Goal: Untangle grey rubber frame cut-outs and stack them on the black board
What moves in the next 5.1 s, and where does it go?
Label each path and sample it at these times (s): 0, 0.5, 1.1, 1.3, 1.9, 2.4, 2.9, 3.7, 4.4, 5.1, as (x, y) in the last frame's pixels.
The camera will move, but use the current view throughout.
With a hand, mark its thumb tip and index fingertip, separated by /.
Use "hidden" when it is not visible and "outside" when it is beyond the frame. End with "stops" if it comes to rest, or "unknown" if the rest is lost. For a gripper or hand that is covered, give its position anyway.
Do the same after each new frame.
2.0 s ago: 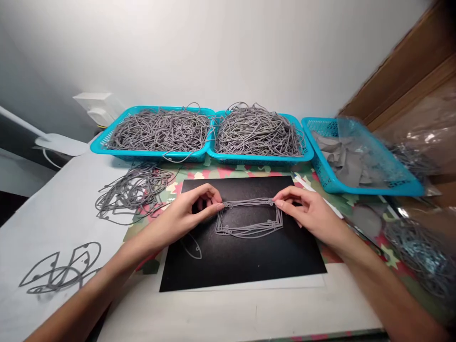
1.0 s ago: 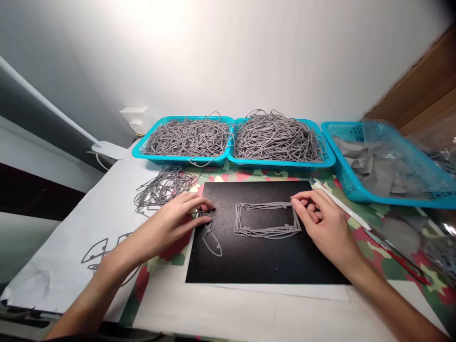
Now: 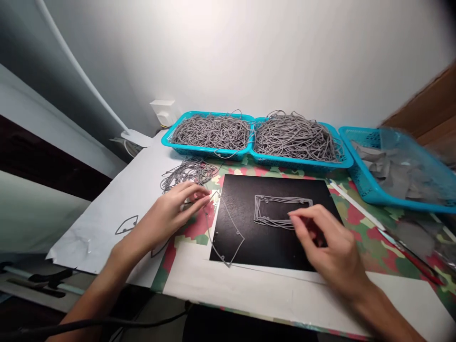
grey rubber frame cut-out: (225, 230) (221, 234) (280, 249) (273, 243) (268, 242) (268, 242) (279, 244) (285, 211) hidden hidden
left hand: (207, 201)/(208, 200) (212, 193)/(211, 201) (259, 226)/(253, 235) (254, 225)/(249, 231) (245, 221)/(242, 222) (243, 224)/(241, 225) (251, 221)/(249, 227) (263, 194)/(258, 199) (218, 170)/(214, 172) (223, 166)/(217, 170)
right hand: (292, 220)/(288, 221) (241, 236)/(242, 248) (311, 241)/(308, 244) (306, 236)/(299, 241) (307, 241)/(298, 235) (307, 242)/(300, 235) (320, 240)/(310, 239) (310, 197)/(304, 201) (314, 197)/(311, 192) (317, 197)/(313, 192)

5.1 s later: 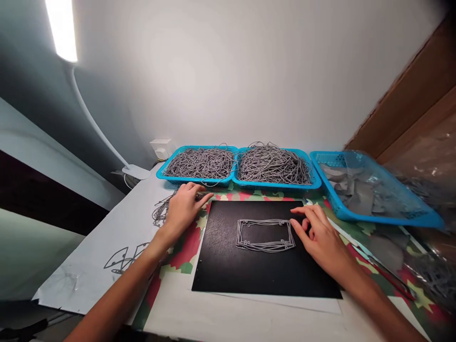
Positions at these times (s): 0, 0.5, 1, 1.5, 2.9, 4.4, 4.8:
grey rubber frame cut-out: hidden (161, 202) (126, 164) (202, 223) (257, 281) (266, 277) (265, 268)
left hand: (210, 195)/(205, 198) (146, 180)/(148, 186) (117, 148)/(119, 153) (200, 226)/(204, 233) (225, 260)/(221, 267) (238, 261)/(238, 261) (235, 250)/(235, 254)
right hand: (293, 219)/(291, 214) (298, 218)/(295, 214) (301, 217)/(299, 216) (287, 250)/(284, 246) (288, 267)/(290, 275) (297, 259)/(302, 268) (296, 253)/(293, 255)

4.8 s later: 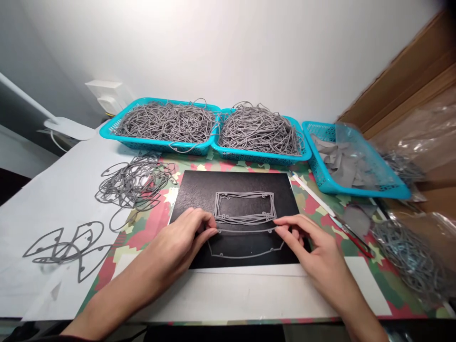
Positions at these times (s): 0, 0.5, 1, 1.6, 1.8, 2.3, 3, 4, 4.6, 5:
grey rubber frame cut-out: (245, 242) (245, 207) hidden hidden hidden hidden hidden hidden hidden hidden
grey rubber frame cut-out: hidden hidden hidden (121, 194) (83, 164) (113, 163) (179, 234) (201, 245) (236, 252) (233, 245)
left hand: (212, 226)/(212, 230) (221, 189)/(220, 196) (176, 193)/(175, 197) (115, 188)/(118, 193) (68, 129)/(84, 137) (96, 139)/(119, 141) (248, 270)/(245, 258) (162, 247)/(171, 239) (207, 236)/(209, 237) (199, 250)/(206, 240)
right hand: (279, 226)/(275, 227) (268, 190)/(271, 196) (277, 190)/(278, 189) (281, 188)/(280, 189) (280, 187)/(279, 189) (278, 190)/(278, 191) (289, 222)/(288, 227) (234, 235)/(236, 245) (269, 251)/(268, 248) (263, 248)/(263, 245)

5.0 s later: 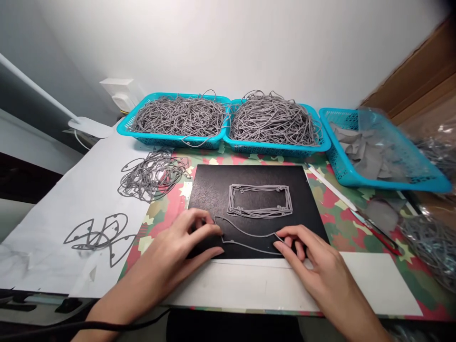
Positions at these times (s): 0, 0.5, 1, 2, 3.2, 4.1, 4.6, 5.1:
grey rubber frame cut-out: (248, 237) (262, 254) (251, 242) (254, 238) (248, 236) (255, 240) (255, 240) (259, 238)
left hand: (215, 242)/(221, 232) (213, 258)/(225, 252) (217, 225)/(218, 225) (221, 226)/(222, 222) (224, 226)/(227, 219) (217, 224)/(220, 223) (225, 224)/(223, 223) (222, 223)/(220, 227)
right hand: (279, 242)/(278, 239) (297, 269)/(290, 261) (283, 237)/(283, 229) (285, 230)/(283, 233) (272, 236)/(272, 232) (291, 225)/(290, 230) (286, 228)/(295, 229) (297, 230)/(297, 235)

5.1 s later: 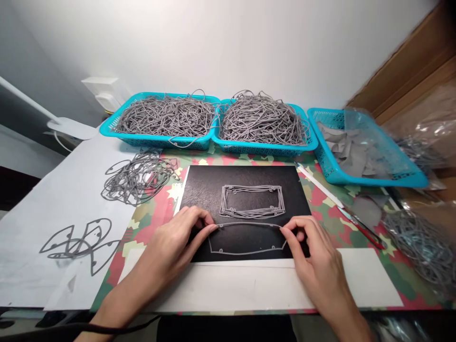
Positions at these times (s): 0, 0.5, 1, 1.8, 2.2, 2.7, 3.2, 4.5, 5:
grey rubber frame cut-out: (247, 238) (252, 221) (250, 200) (251, 200) (252, 200) (255, 200) hidden hidden hidden
grey rubber frame cut-out: hidden hidden hidden hidden hidden hidden hidden (93, 153) (65, 197)
left hand: (210, 225)/(208, 229) (219, 209)/(218, 212) (233, 185)/(223, 193) (229, 185)/(223, 191) (227, 189)/(220, 192) (233, 210)/(225, 215) (166, 174)/(166, 178) (38, 71)/(50, 104) (35, 115)/(61, 163)
right hand: (285, 228)/(285, 234) (290, 216)/(285, 218) (279, 189)/(281, 193) (281, 191)/(283, 193) (279, 187)/(280, 192) (280, 191)/(282, 195) (279, 196)/(281, 197) (280, 196)/(282, 199) (275, 205)/(275, 197)

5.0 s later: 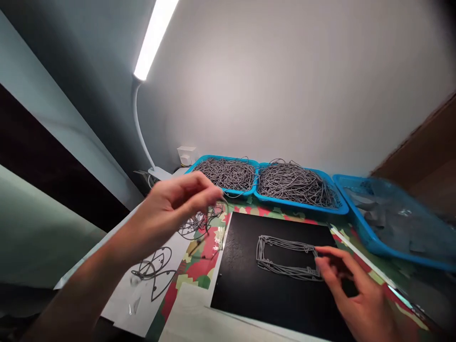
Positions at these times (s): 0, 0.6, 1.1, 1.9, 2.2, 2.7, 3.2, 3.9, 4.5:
grey rubber frame cut-out: (214, 228) (275, 306) (272, 313) (277, 316) (283, 311) (295, 326) (322, 336) (276, 315) (248, 314)
left hand: (219, 192)/(209, 209) (241, 257)/(230, 268) (242, 299)/(246, 292) (248, 306)/(254, 320) (257, 315)/(259, 331) (263, 328)/outside (267, 292)/(282, 302) (243, 298)/(269, 308) (220, 304)/(230, 282)
right hand: (315, 263)/(314, 255) (290, 308)/(285, 310) outside outside (328, 341)/outside outside (360, 332)/(361, 325) (317, 341)/(313, 316) (282, 320)/(283, 332)

